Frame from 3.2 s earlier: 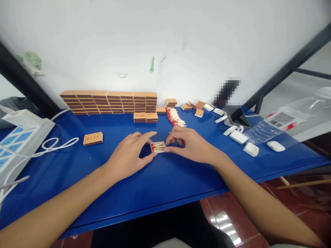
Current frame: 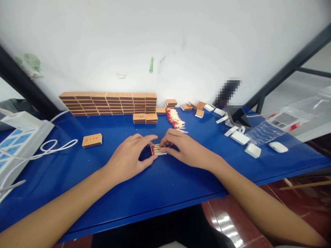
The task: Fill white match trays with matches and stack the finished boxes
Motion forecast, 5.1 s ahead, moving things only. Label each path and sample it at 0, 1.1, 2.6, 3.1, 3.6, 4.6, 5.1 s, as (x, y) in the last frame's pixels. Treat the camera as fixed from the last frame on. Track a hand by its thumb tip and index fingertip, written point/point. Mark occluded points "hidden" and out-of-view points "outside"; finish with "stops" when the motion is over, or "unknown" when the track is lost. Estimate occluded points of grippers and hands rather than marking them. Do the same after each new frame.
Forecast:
small bunch of red-tipped matches: hidden hidden (177, 132) (168, 139) (161, 146) (160, 148) hidden
left hand: (155, 155)/(159, 139) (155, 154)/(156, 145) (155, 155)/(158, 135) (155, 155)/(158, 135) (156, 155)/(158, 149) (155, 155)/(155, 147) (154, 154)/(152, 149)
right hand: (163, 148)/(163, 148) (165, 148)/(166, 149) (180, 132)/(184, 134) (172, 137)/(175, 140) (169, 144)/(170, 145) (164, 146)/(164, 148) (164, 147)/(160, 147)

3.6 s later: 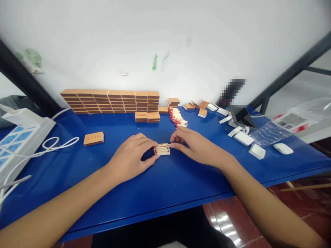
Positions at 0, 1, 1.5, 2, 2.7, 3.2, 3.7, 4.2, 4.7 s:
right hand: (171, 144)/(172, 144) (166, 146)/(166, 148) (165, 146)/(162, 147) (164, 148)/(166, 150) (164, 147)/(160, 149) (163, 150)/(166, 151) (168, 143)/(169, 145) (182, 126)/(183, 128) (184, 128)/(185, 131)

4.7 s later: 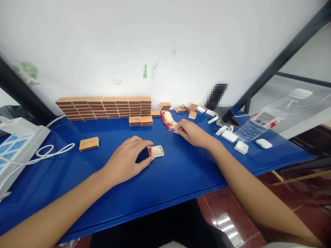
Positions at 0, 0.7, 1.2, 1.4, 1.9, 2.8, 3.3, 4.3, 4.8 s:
white match tray: (156, 152) (155, 151) (154, 149) (155, 150) (154, 150) (155, 144) (155, 144) (153, 150) (153, 151)
brown matchbox sleeve: (89, 144) (89, 144) (89, 144) (89, 144) (89, 144) (115, 139) (139, 147) (141, 151) (143, 153)
small bunch of red-tipped matches: (173, 130) (165, 135) (153, 147) hidden hidden hidden hidden hidden hidden
left hand: (153, 156)/(154, 145) (152, 155)/(153, 141) (152, 155)/(153, 139) (152, 155)/(153, 139) (152, 154)/(154, 144) (119, 145)/(116, 138) (140, 153)/(140, 145) (141, 157)/(144, 149) (143, 157)/(145, 150)
right hand: (176, 130)/(177, 133) (166, 135)/(167, 137) (158, 148)/(159, 149) (157, 149)/(159, 150) (156, 148)/(157, 147) (156, 150)/(155, 144) (156, 151)/(153, 143) (153, 159)/(150, 148) (154, 150)/(156, 151)

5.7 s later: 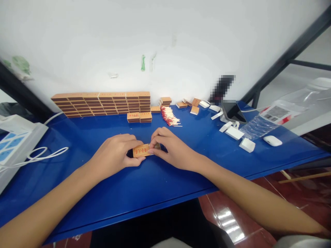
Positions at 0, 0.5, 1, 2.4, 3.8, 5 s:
white match tray: (152, 149) (151, 143) (144, 135) hidden hidden hidden
brown matchbox sleeve: (141, 151) (141, 146) (136, 139) (154, 106) stops
white match tray: (204, 104) (204, 104) (204, 104) (204, 104) (205, 102) (150, 143)
left hand: (143, 155)/(144, 147) (144, 152)/(145, 142) (142, 144)/(142, 136) (138, 142)/(140, 127) (138, 142)/(141, 136) (148, 153)/(150, 140)
right hand: (151, 150)/(152, 151) (149, 142)/(150, 139) (146, 154)/(140, 134) (157, 106)/(156, 103) (201, 104)/(205, 101) (173, 125)/(173, 121)

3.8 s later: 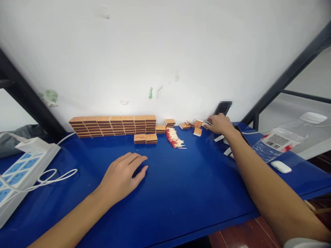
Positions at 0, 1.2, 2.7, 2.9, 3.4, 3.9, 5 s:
white match tray: (208, 123) (158, 167) (156, 168) stops
small bunch of red-tipped matches: hidden (177, 143) (159, 162) (156, 164) (154, 167) stops
left hand: (145, 165)/(148, 159) (155, 177)/(158, 163) (149, 173)/(155, 153) stops
right hand: (204, 125)/(208, 123) (178, 146)/(178, 142) (161, 165)/(158, 167) (158, 166)/(157, 169) (161, 170)/(159, 162) (160, 167)/(160, 167) (159, 166)/(159, 168)

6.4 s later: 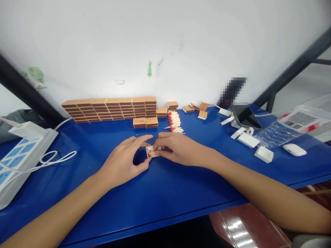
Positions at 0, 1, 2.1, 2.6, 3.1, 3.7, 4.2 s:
small bunch of red-tipped matches: hidden hidden hidden hidden (176, 131) (174, 132) (161, 142)
right hand: (158, 151)/(156, 153) (156, 150)/(153, 154) (160, 151)/(155, 156) (160, 151)/(159, 154) (179, 132)/(181, 131) (178, 132)/(182, 135) (164, 143)/(168, 145)

